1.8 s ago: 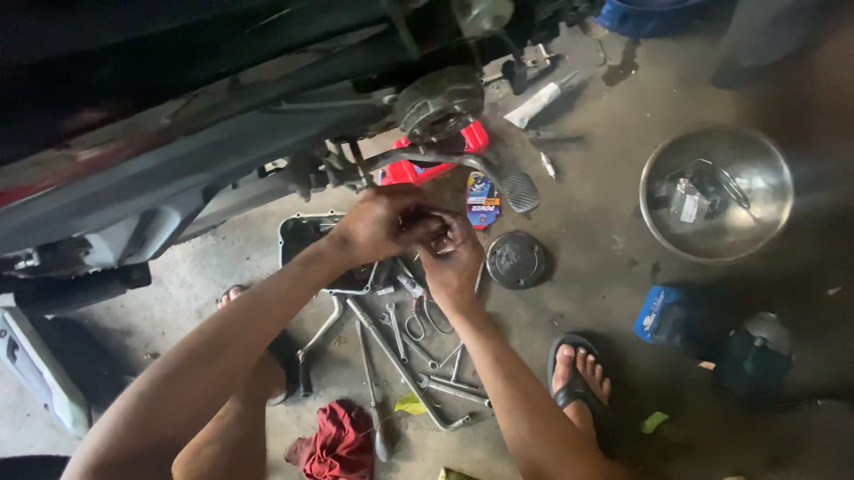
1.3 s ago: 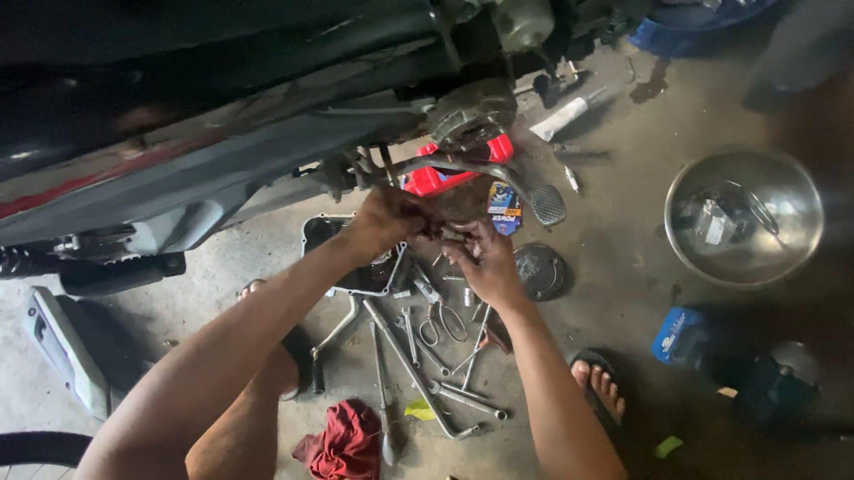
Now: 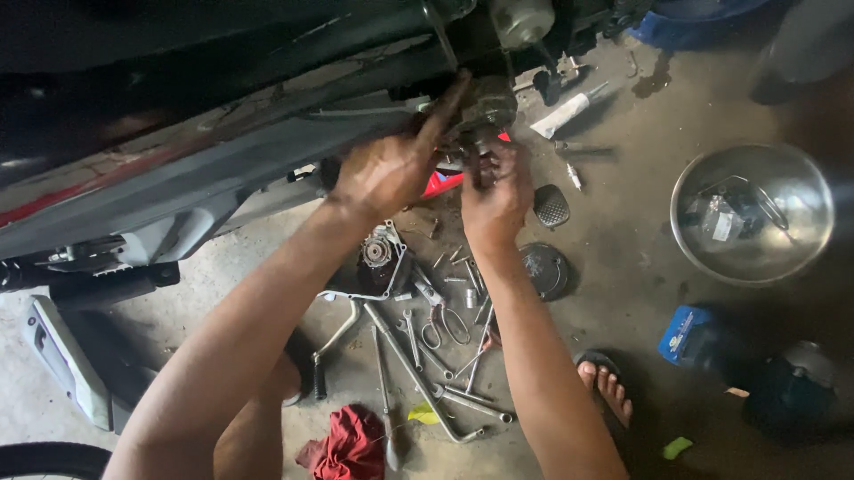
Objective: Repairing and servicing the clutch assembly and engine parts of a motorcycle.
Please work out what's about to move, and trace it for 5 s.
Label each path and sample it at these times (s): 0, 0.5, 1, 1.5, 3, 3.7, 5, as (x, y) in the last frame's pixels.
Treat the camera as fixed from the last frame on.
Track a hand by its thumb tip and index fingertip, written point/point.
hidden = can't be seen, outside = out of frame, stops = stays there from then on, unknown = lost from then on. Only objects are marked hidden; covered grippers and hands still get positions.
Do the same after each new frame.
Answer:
metal lock washer: (478, 144) (488, 142) (496, 141) hidden hidden hidden hidden
left hand: (433, 162)/(454, 108) (447, 148)/(470, 118) (436, 155)/(455, 130) (450, 161)/(451, 142) (442, 156)/(456, 120) (447, 153)/(457, 119) (458, 159)/(464, 135)
right hand: (472, 157)/(488, 144) (486, 137)/(492, 148) (477, 153)/(497, 142) (485, 150)/(489, 138) (483, 152)/(495, 135) (492, 141)/(482, 146) (487, 137)/(485, 135)

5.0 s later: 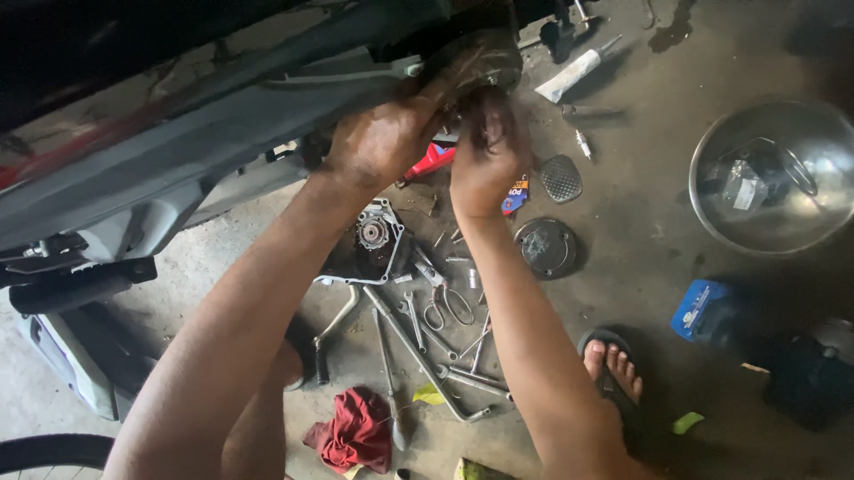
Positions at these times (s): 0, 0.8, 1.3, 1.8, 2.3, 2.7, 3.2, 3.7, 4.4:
thin flat washer: hidden hidden hidden hidden hidden (402, 205) (459, 169) (481, 102) (477, 94)
dark clutch lock nut: hidden hidden hidden hidden hidden hidden hidden (400, 192) (392, 170)
left hand: (440, 127)/(447, 98) (414, 237)/(414, 224) (307, 217)/(308, 221) (365, 238)/(368, 246) (359, 241)/(362, 246) (401, 213)/(401, 210) (431, 187)/(433, 180) (423, 185)/(433, 175) (342, 129)/(411, 116)
right hand: (472, 99)/(469, 97) (495, 145)/(507, 161) (392, 268)/(419, 272) (388, 267)/(410, 269) (397, 259)/(412, 264) (419, 223)/(422, 210) (466, 172)/(466, 170) (491, 94)/(493, 102) (471, 104)/(486, 95)

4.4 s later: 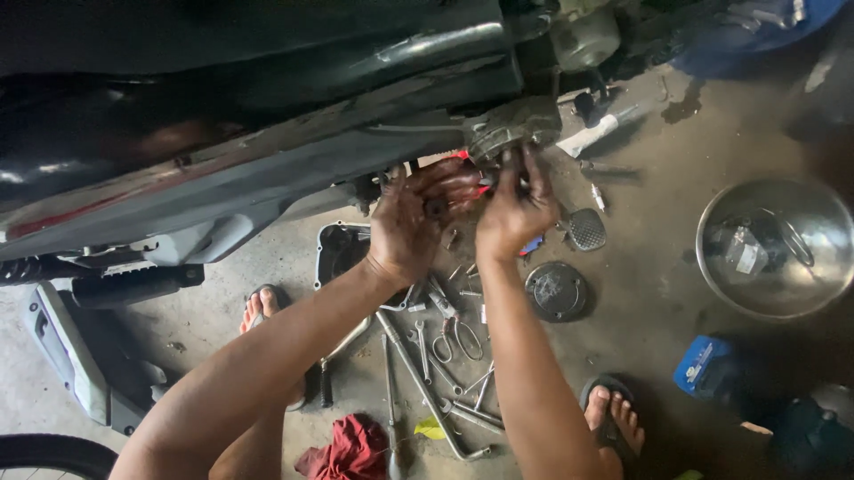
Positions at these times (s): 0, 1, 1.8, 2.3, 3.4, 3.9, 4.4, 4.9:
dark clutch lock nut: (435, 207) (445, 211) (520, 147) (521, 145) (510, 150) hidden hidden hidden
left hand: (396, 167)/(457, 161) (437, 185)/(458, 183) (447, 208)/(461, 211) (448, 206)/(460, 217) (447, 213)/(456, 221) (451, 219)/(459, 224) (450, 229)/(459, 222) (454, 230)/(463, 223)
right hand: (507, 155)/(523, 149) (524, 168)/(529, 160) (521, 146)/(526, 147) (512, 146)/(522, 144) (524, 142)/(522, 151) (527, 141)/(529, 150) (523, 141)/(526, 151) (519, 175)/(522, 178)

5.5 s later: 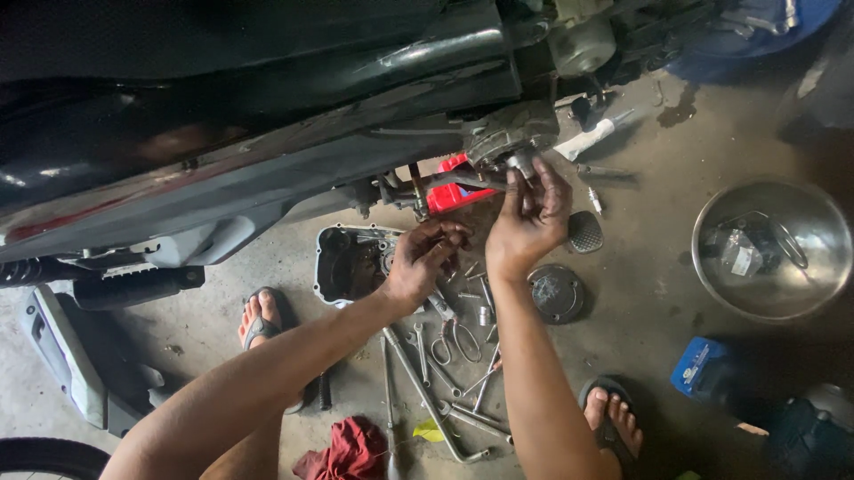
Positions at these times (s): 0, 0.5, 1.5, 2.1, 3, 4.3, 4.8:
teal cordless impact wrench with blue battery: (769, 407) (769, 407) (769, 407) (750, 389) (621, 347) (539, 229) (538, 233)
short steel socket: (523, 163) (521, 160) (511, 145) hidden hidden (516, 155) (515, 157)
left hand: (458, 237)/(463, 233) (458, 237)/(464, 237) (483, 166)/(496, 165) (493, 149)/(497, 152) (500, 157)/(507, 159) (525, 182)/(510, 171) (517, 176)/(517, 171)
right hand: (512, 171)/(535, 162) (511, 161)/(529, 154) (515, 155)/(523, 165) (781, 469)/(797, 457) (606, 338)/(599, 341) (506, 233)/(530, 213) (505, 234)/(521, 223)

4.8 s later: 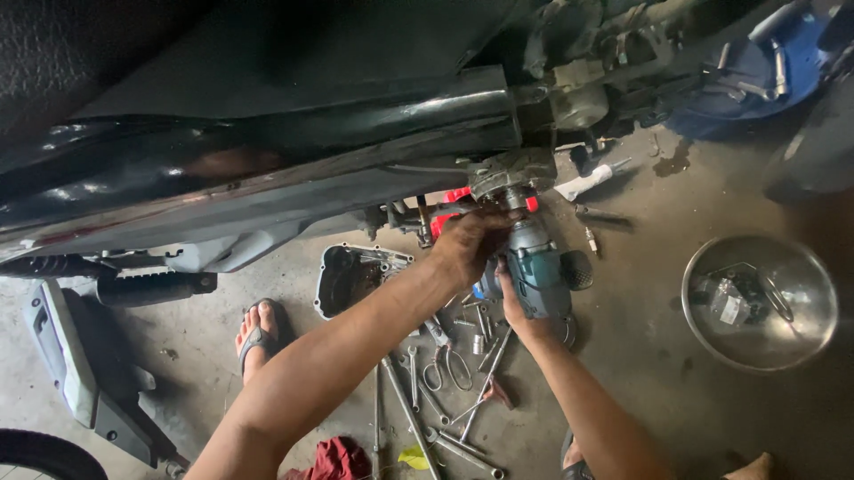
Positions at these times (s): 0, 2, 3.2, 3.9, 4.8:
teal cordless impact wrench with blue battery: (532, 272) (526, 262) (526, 258) (531, 260) (522, 250)
left hand: (516, 220)/(517, 215) (516, 186)/(547, 161) (522, 185)/(550, 161) (515, 181)/(558, 158) (523, 205)/(552, 184)
right hand: (500, 270)/(517, 261) (493, 248)/(519, 230) (490, 246)/(517, 224) (499, 246)/(513, 232) (627, 399)/(636, 393)

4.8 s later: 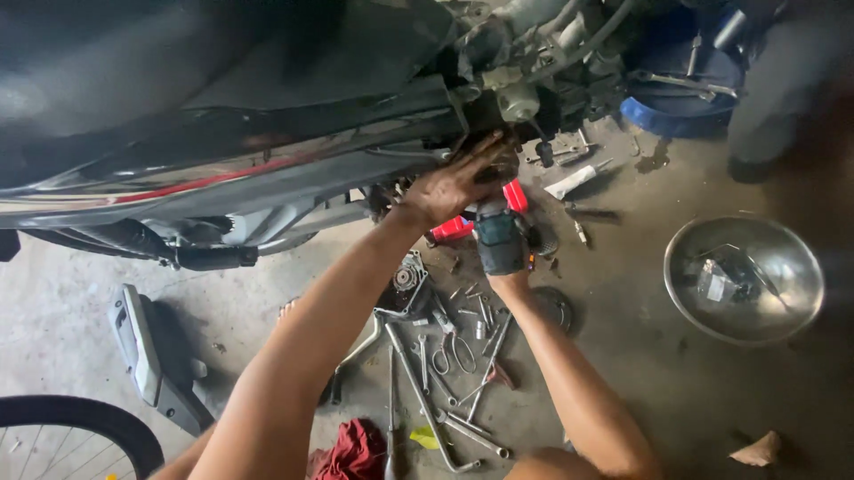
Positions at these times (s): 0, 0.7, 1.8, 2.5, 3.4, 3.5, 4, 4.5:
teal cordless impact wrench with blue battery: (498, 237) (676, 394) (722, 394) stops
round silver clutch plate with bearing: (404, 277) (404, 277) (404, 277) (471, 298) (501, 199) (501, 199) (498, 189) (495, 184)
left hand: (493, 195)/(513, 175) (518, 394)/(531, 376) (390, 276)/(385, 280) (448, 286)/(451, 284) (476, 202)/(471, 193) stops
right hand: (611, 381)/(620, 375) (674, 405)/(681, 403) (604, 416)/(613, 400) (473, 300)/(469, 282) (477, 197)/(499, 196) (479, 198)/(500, 196) (478, 196)/(493, 191) (489, 187)/(501, 182)

